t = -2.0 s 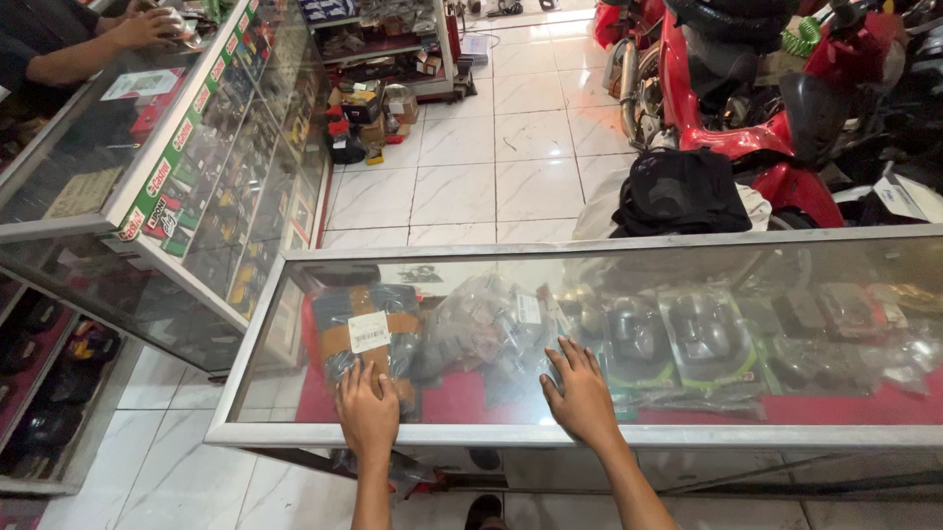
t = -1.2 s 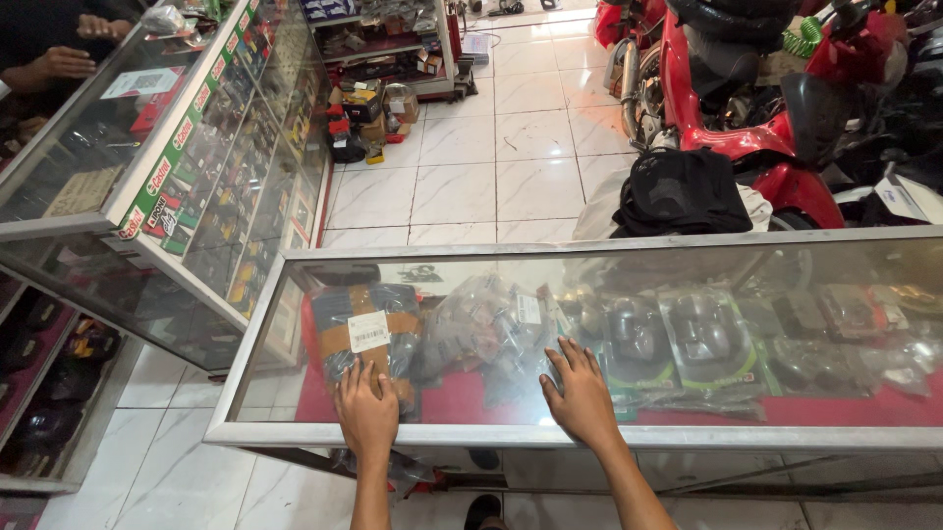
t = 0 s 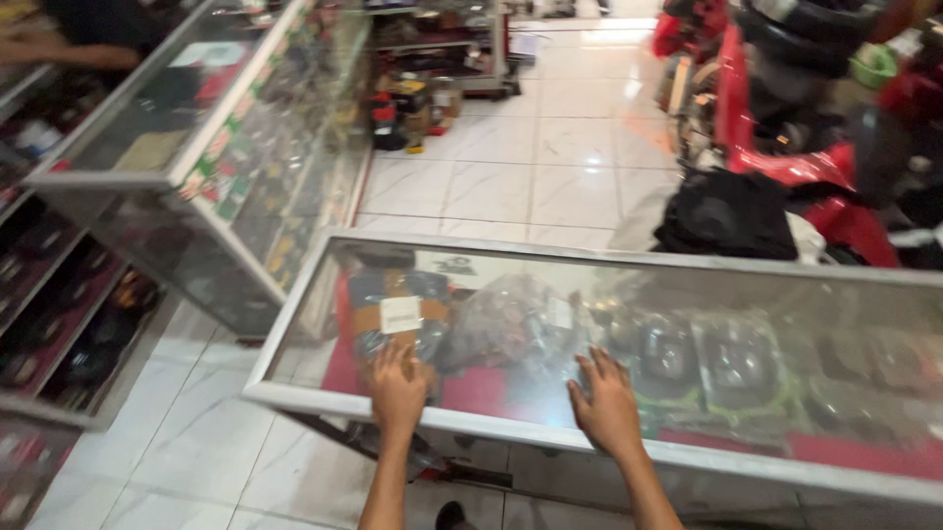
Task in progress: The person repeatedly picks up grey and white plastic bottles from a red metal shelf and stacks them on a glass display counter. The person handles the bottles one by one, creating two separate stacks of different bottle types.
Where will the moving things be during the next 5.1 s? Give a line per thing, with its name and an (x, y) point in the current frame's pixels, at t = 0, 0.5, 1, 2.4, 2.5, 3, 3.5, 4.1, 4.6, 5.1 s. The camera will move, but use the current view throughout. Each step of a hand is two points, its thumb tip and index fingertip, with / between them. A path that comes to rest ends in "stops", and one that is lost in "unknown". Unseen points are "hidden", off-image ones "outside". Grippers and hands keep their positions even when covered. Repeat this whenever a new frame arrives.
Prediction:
left hand: (415, 361)/(408, 347) (388, 493)/(389, 469) outside unknown
right hand: (572, 384)/(581, 357) (389, 417)/(386, 388) outside unknown

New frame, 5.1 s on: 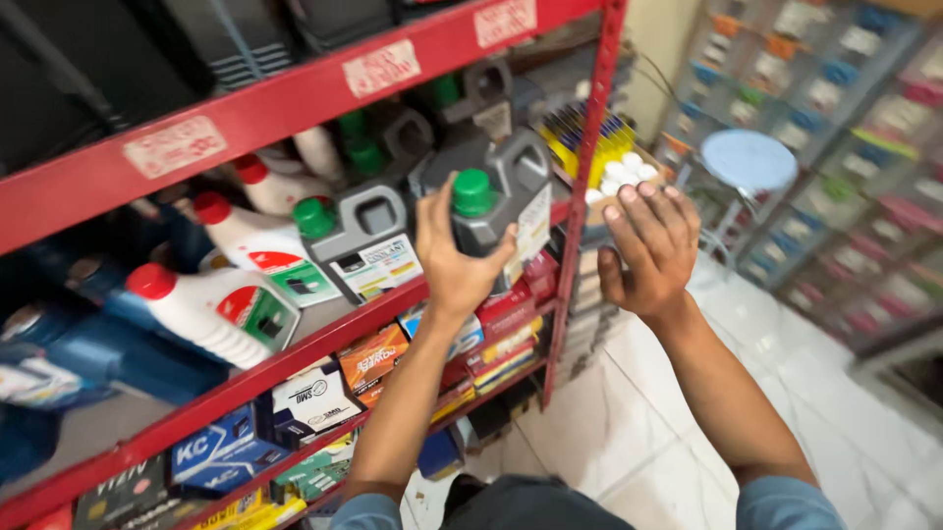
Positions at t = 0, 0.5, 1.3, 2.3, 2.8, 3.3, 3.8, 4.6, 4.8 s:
grey coolant bottle with green cap: (502, 209) (577, 380) outside outside outside outside hidden hidden hidden
left hand: (514, 227)/(453, 174) (573, 370)/(561, 280) outside outside outside outside (565, 500)/(575, 486) (538, 423)/(544, 403) (505, 423)/(510, 402)
right hand: (607, 241)/(612, 212) (605, 388)/(665, 335) outside outside outside outside outside (606, 275)/(611, 244) (586, 212)/(569, 160)

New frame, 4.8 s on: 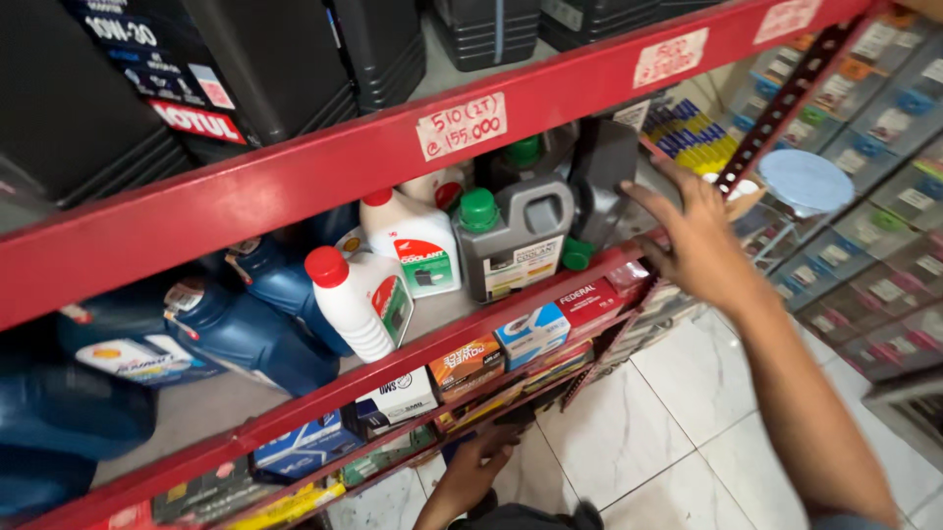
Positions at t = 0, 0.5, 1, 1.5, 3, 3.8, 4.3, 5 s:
grey coolant bottle with green cap: (601, 184) (556, 195) (591, 163) (663, 399) outside outside outside outside
left hand: (511, 450)/(519, 427) (521, 420)/(519, 398) (518, 418)/(511, 393) (618, 421)/(540, 338) outside outside outside outside
right hand: (637, 247)/(629, 188) (581, 207)/(552, 183) (630, 123)/(617, 98) (685, 273)/(678, 250) outside outside outside outside

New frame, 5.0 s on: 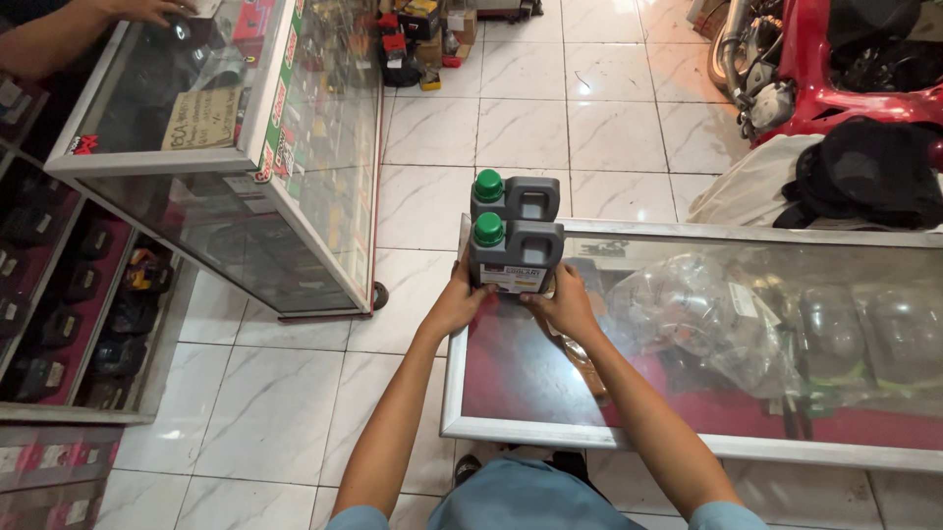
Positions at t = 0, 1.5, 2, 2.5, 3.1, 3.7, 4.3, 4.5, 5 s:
grey coolant bottle with green cap: (516, 255) hidden hidden hidden hidden hidden hidden hidden (426, 216)
left hand: (492, 289)/(472, 239) outside outside outside outside unknown
right hand: (524, 297)/(542, 261) (423, 508)/(400, 492) outside unknown

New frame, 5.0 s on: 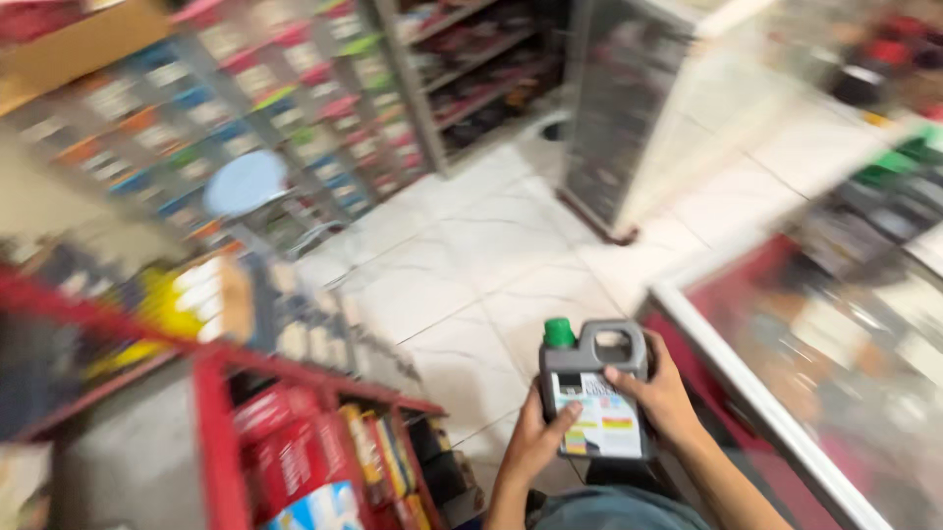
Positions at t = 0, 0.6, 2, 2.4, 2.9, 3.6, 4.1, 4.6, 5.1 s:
grey coolant bottle with green cap: (594, 392) (851, 379) (875, 272) (864, 267) (891, 268) stops
grey coolant bottle with green cap: hidden hidden hidden hidden hidden hidden hidden (34, 423) (25, 390)
left hand: (578, 407)/(562, 374) (829, 450)/(787, 362) (824, 287)/(834, 243) (806, 284)/(805, 240) (675, 388)/(667, 368) (452, 382)/(428, 363) (259, 388)/(186, 397) (239, 418)/(178, 441) (252, 380)/(150, 424)
right hand: (608, 373)/(625, 332) (811, 406)/(905, 389) (834, 319)/(900, 309) (834, 325)/(912, 308) (746, 368)/(750, 347) (430, 326)/(417, 320) (13, 357)/outside outside (89, 305)/(21, 265)

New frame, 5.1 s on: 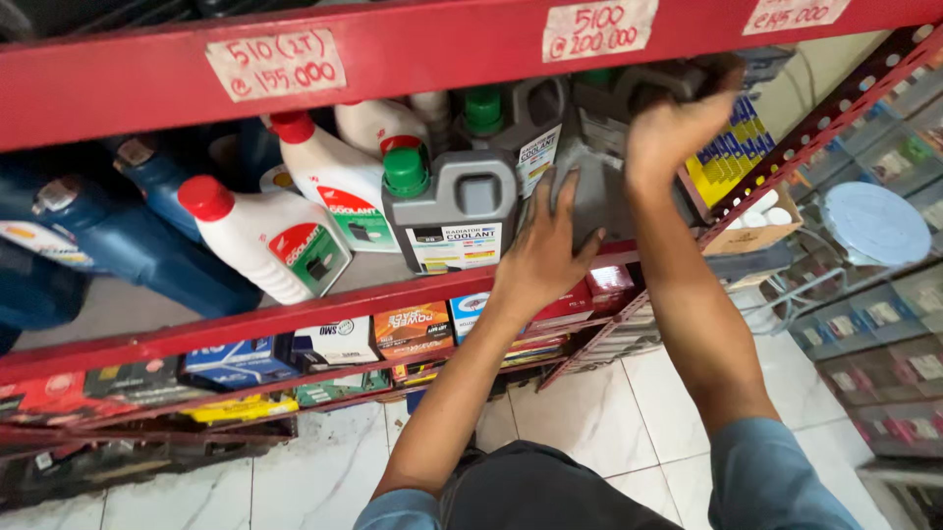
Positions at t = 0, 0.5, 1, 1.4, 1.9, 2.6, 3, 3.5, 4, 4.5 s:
grey coolant bottle with green cap: (631, 109) (599, 242) (615, 379) outside outside outside outside outside outside hidden
left hand: (602, 236)/(571, 167) (576, 296)/(543, 214) (586, 367)/(606, 320) outside outside outside outside outside outside (535, 487)/(548, 472)
right hand: (672, 96)/(714, 43) (667, 209)/(688, 198) (607, 421)/(630, 403) outside outside outside outside outside outside outside

